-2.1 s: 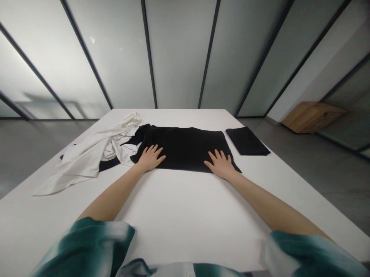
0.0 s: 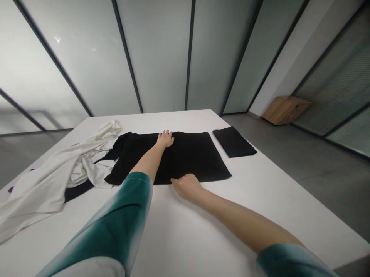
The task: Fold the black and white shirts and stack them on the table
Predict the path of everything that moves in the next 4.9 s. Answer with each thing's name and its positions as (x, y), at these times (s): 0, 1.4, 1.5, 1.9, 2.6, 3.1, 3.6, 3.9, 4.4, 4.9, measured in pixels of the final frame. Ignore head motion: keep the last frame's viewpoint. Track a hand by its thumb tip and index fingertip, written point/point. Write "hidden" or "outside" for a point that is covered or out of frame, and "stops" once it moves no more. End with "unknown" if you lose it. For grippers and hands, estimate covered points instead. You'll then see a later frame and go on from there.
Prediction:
black shirt: (176, 157) (175, 109) (174, 121) (174, 153) (175, 154) (175, 155) (175, 154) (173, 149) (174, 156) (173, 155)
left hand: (174, 138)/(171, 132) (136, 95)/(133, 84) (140, 117)/(139, 107) (138, 158)/(136, 156) (143, 161)/(146, 158) (149, 154)/(143, 146) (155, 142)/(156, 139) (143, 136)/(144, 131) (156, 156)/(150, 146) (161, 167)/(157, 157)
right hand: (175, 183)/(173, 183) (220, 90)/(215, 89) unknown

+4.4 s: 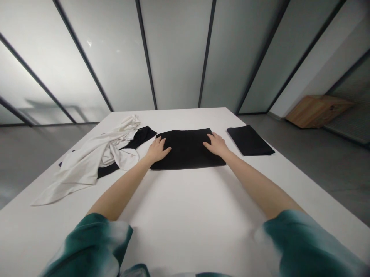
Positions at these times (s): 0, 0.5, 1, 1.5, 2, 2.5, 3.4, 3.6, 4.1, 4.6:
black shirt: (187, 149) (186, 149) (186, 149) (186, 149) (186, 149) (187, 148) (194, 154) (190, 153) (188, 153) (186, 149)
left hand: (170, 148)/(166, 139) (175, 158)/(171, 149) (174, 158)/(172, 150) (174, 158)/(172, 149) (169, 154)/(166, 148) (175, 161)/(171, 150) (164, 144)/(166, 138) (164, 143)/(163, 137) (187, 183)/(188, 170) (174, 163)/(176, 161)
right hand: (203, 143)/(206, 135) (206, 153)/(207, 147) unknown

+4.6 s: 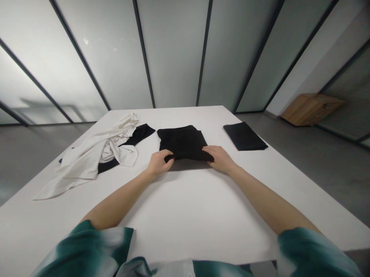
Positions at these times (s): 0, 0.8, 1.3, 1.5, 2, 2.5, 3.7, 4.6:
black shirt: (183, 145) (187, 151) (186, 154) (185, 155) (186, 147) stops
left hand: (172, 159)/(174, 157) (167, 164)/(178, 155) (166, 164)/(172, 153) (168, 166)/(174, 163) (167, 144)/(168, 148) (171, 145)/(167, 134) (168, 146)/(167, 142) (161, 143)/(162, 141)
right hand: (208, 161)/(200, 151) (212, 158)/(208, 145) (209, 163)/(201, 155) (210, 163)/(204, 161) (202, 138)/(201, 141) (196, 140)/(198, 131) (206, 143)/(208, 140) (203, 143)/(201, 145)

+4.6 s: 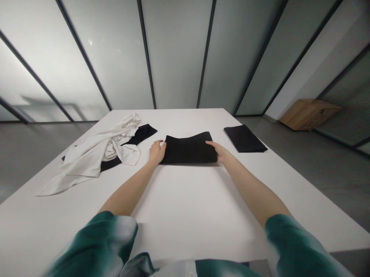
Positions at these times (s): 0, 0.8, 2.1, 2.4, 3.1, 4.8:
black shirt: (188, 150) (188, 151) (249, 135) (248, 135) (253, 135) (253, 135)
left hand: (163, 143)/(164, 142) (164, 143)/(164, 141) (164, 144)/(164, 142) (165, 144)/(165, 143) (170, 151)/(169, 150) unknown
right hand: (205, 144)/(202, 146) (203, 144)/(199, 148) (252, 140)/(255, 138) (257, 138)/(269, 134) (207, 149)/(205, 148) (208, 149)/(205, 149)

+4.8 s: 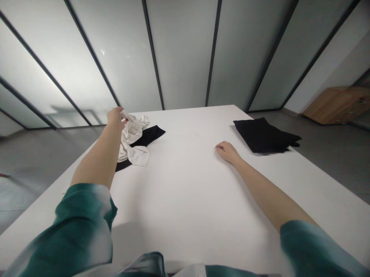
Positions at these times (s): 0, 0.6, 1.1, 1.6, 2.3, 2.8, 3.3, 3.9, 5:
white T-shirt: hidden (183, 146) (197, 144) (213, 153) (201, 155) (202, 143) (199, 151) (189, 147) (199, 146)
right hand: (217, 149)/(214, 149) (196, 150)/(195, 141) (215, 122)/(207, 125) (223, 121)/(215, 124) (207, 132)/(205, 136) (232, 117)/(230, 118) (236, 134)/(243, 132) (198, 148)/(195, 144) (210, 152)/(209, 151)

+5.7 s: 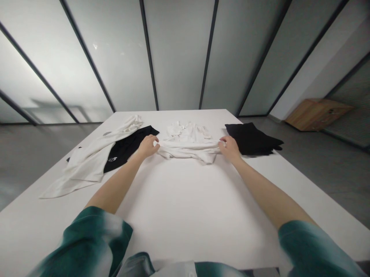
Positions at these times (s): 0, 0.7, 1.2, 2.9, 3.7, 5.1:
white T-shirt: (188, 145) (189, 148) (192, 162) (188, 163) stops
left hand: (157, 145)/(159, 144) (158, 161)/(161, 158) (173, 150)/(173, 146) (142, 130)/(137, 127) (175, 141)/(168, 136) (166, 159)/(162, 150)
right hand: (219, 143)/(218, 141) (219, 144)/(219, 146) (211, 147)/(208, 146) (224, 133)/(229, 128) (198, 143)/(201, 138) (221, 142)/(222, 139)

